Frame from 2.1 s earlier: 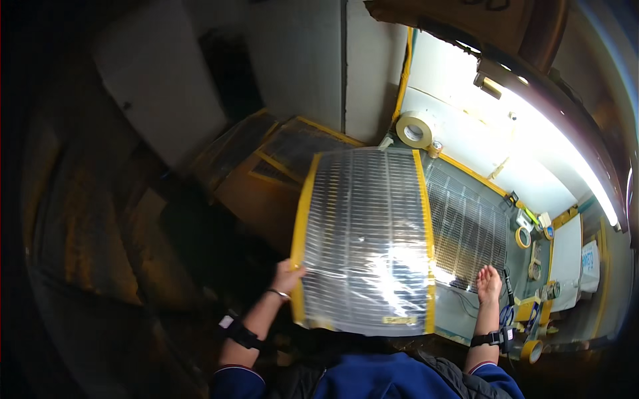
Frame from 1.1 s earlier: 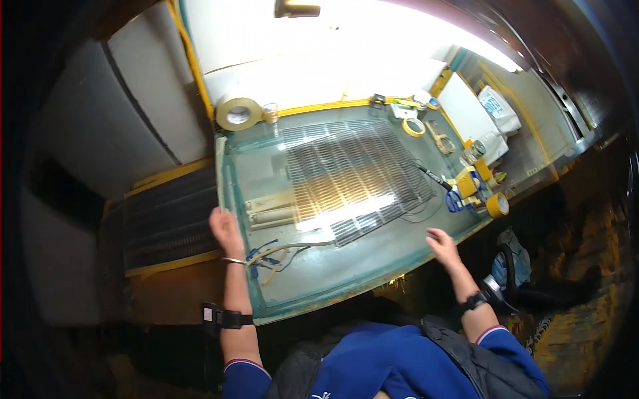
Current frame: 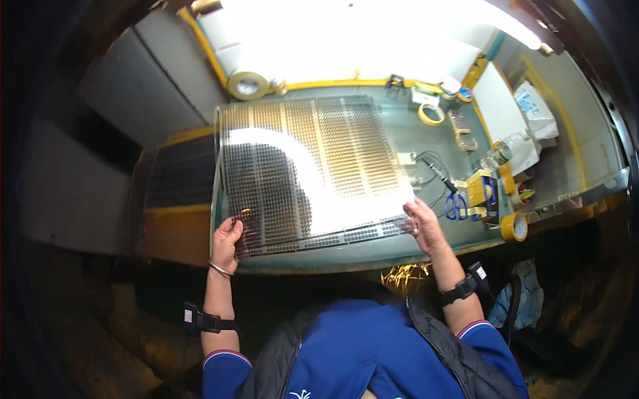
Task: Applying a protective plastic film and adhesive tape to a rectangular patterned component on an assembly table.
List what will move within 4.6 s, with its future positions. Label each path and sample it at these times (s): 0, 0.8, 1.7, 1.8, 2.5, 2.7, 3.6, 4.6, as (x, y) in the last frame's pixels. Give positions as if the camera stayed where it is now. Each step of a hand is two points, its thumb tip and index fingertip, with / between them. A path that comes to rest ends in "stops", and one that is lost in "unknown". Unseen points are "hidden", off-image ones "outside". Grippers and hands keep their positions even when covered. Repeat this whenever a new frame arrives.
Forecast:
dark grid-patterned sheet: (312, 175) (310, 218) (301, 233) (300, 232) (319, 212) (294, 176) (325, 205) (292, 262)
left hand: (241, 221)/(246, 217) (223, 247)/(234, 239) (226, 252)/(237, 246) (226, 250)/(237, 248) (263, 252)/(261, 245) (243, 244)/(242, 236) (258, 228)/(241, 217) (288, 299)/(265, 290)
right hand: (409, 204)/(407, 195) (424, 224)/(418, 203) (420, 225)/(413, 205) (421, 224)/(413, 204) (389, 195)/(384, 186) (409, 178)/(401, 165) (372, 199)/(371, 195) (330, 214)/(324, 202)

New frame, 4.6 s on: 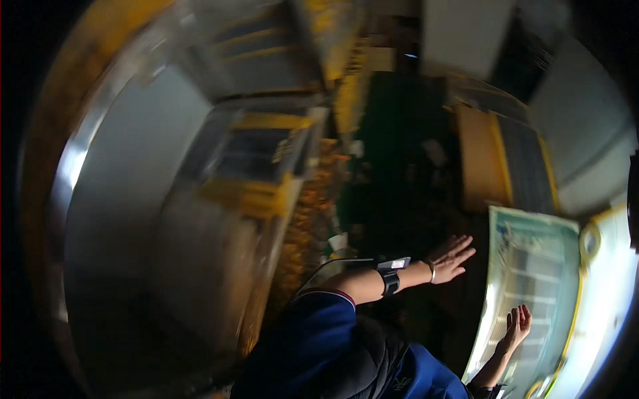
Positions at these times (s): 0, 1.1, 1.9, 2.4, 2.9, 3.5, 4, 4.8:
clear plastic film sleeve: hidden (231, 264) (224, 263) (221, 259) (227, 255) (431, 192) (552, 297) (529, 300)
left hand: (462, 269)/(473, 249) (219, 267)/(217, 268) (231, 253)/(230, 250) (256, 260)/(251, 251) (235, 264)/(224, 256) (374, 226)/(377, 231) (545, 226)/(540, 227) (512, 227)/(513, 222)
right hand: (518, 311)/(524, 305) (403, 208)/(403, 203) (389, 221)/(389, 215) (261, 232)/(266, 235) (265, 243)/(266, 240) (513, 225)/(503, 224) (511, 369)/(513, 368) (483, 369)/(481, 373)

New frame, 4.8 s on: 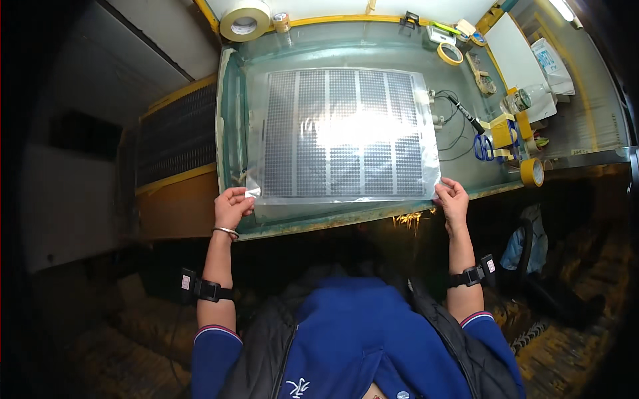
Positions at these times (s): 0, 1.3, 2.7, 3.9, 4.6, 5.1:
dark grid-patterned sheet: (342, 133) (342, 133) (342, 133) (342, 133) (345, 130) (383, 156)
clear plastic film sleeve: (342, 137) (352, 138) (353, 136) (337, 128) (323, 116) (337, 86)
left hand: (253, 198)/(248, 191) (245, 188)/(246, 192) (414, 176)/(420, 156) (377, 213)/(376, 169) (314, 163)/(311, 155) (299, 49)/(296, 45)
right hand: (437, 184)/(441, 179) (438, 187)/(442, 182) (456, 171)/(440, 170) (395, 161)/(395, 160) (404, 140)/(412, 141) (424, 180)/(420, 170)

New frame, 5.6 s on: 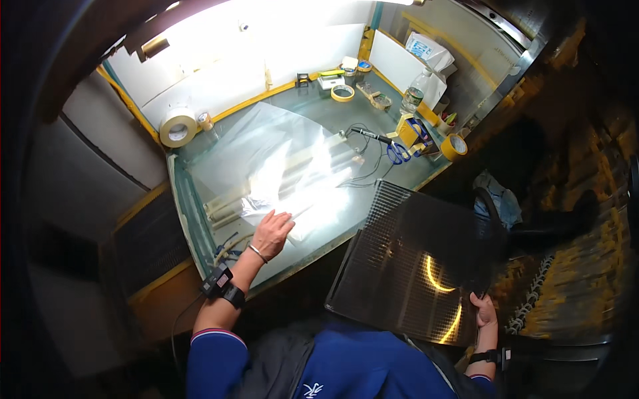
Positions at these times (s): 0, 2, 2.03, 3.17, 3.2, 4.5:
dark grid-patterned sheet: (414, 267) (385, 247) (385, 248) (388, 241) (388, 241) (372, 244)
clear plastic film sleeve: (275, 170) (266, 196) (266, 197) (272, 196) (272, 196) (279, 204)
left hand: (283, 230)/(293, 223) (273, 260)/(267, 257) (274, 261)/(268, 258) (285, 266)/(285, 263) (286, 266)/(286, 263) (297, 269)/(299, 277)
right hand: (472, 294)/(471, 283) (432, 268)/(426, 259) (431, 269)/(426, 259) (431, 266)/(428, 257) (431, 266)/(429, 257) (415, 262)/(408, 257)

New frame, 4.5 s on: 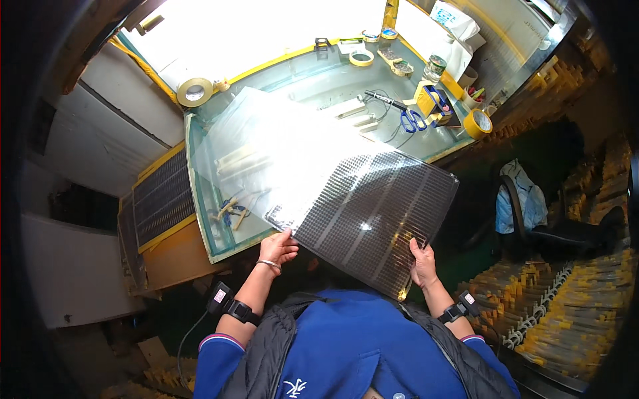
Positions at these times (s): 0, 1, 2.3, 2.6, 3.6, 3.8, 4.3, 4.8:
dark grid-patterned sheet: (364, 209) (317, 208) (276, 178) (276, 169) (284, 174) (278, 179) (276, 187) (269, 186)
clear plastic film sleeve: (280, 160) (271, 179) (282, 177) (281, 169) (291, 176) (284, 180) (282, 189) (275, 188)
left hand: (289, 228)/(292, 236) (294, 196)/(292, 198) (269, 236)/(277, 246) (278, 223)/(282, 227) (302, 229)/(306, 228) (281, 237)/(284, 236) (342, 209)/(333, 211) (342, 207)/(340, 208)
right hand: (415, 239)/(409, 233) (367, 228)/(364, 222) (369, 232)/(366, 233) (334, 220)/(331, 224) (363, 206)/(357, 210) (366, 206)/(361, 208) (339, 227)/(346, 232) (341, 208)/(336, 211)

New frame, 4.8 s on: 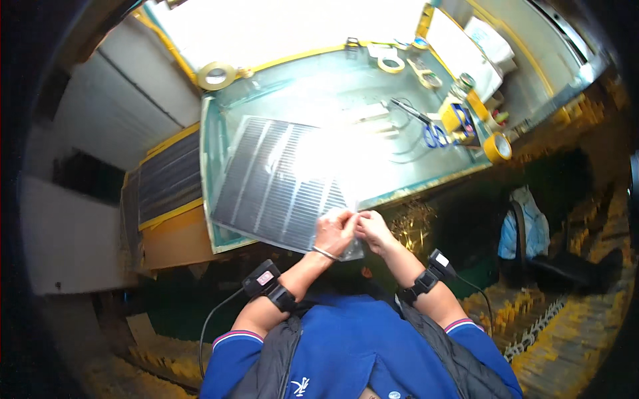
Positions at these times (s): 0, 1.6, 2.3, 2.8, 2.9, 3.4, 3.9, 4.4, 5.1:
dark grid-patterned sheet: (285, 185) (296, 147) hidden hidden hidden hidden hidden hidden (279, 173)
clear plastic film sleeve: (290, 187) (216, 347) outside outside outside outside outside outside hidden
clear plastic film sleeve: hidden hidden hidden hidden hidden hidden hidden outside (249, 398)
left hand: (357, 216)/(354, 216) (201, 389)/(209, 388) outside outside outside outside outside outside (233, 372)/(229, 375)
right hand: (354, 216)/(348, 217) (338, 126)/(338, 122) (337, 348)/(331, 343) (335, 350)/(328, 347) (334, 348)/(326, 344) (326, 334)/(318, 331) (324, 320)/(315, 317) (320, 292)/(311, 290) (341, 142)/(335, 135)

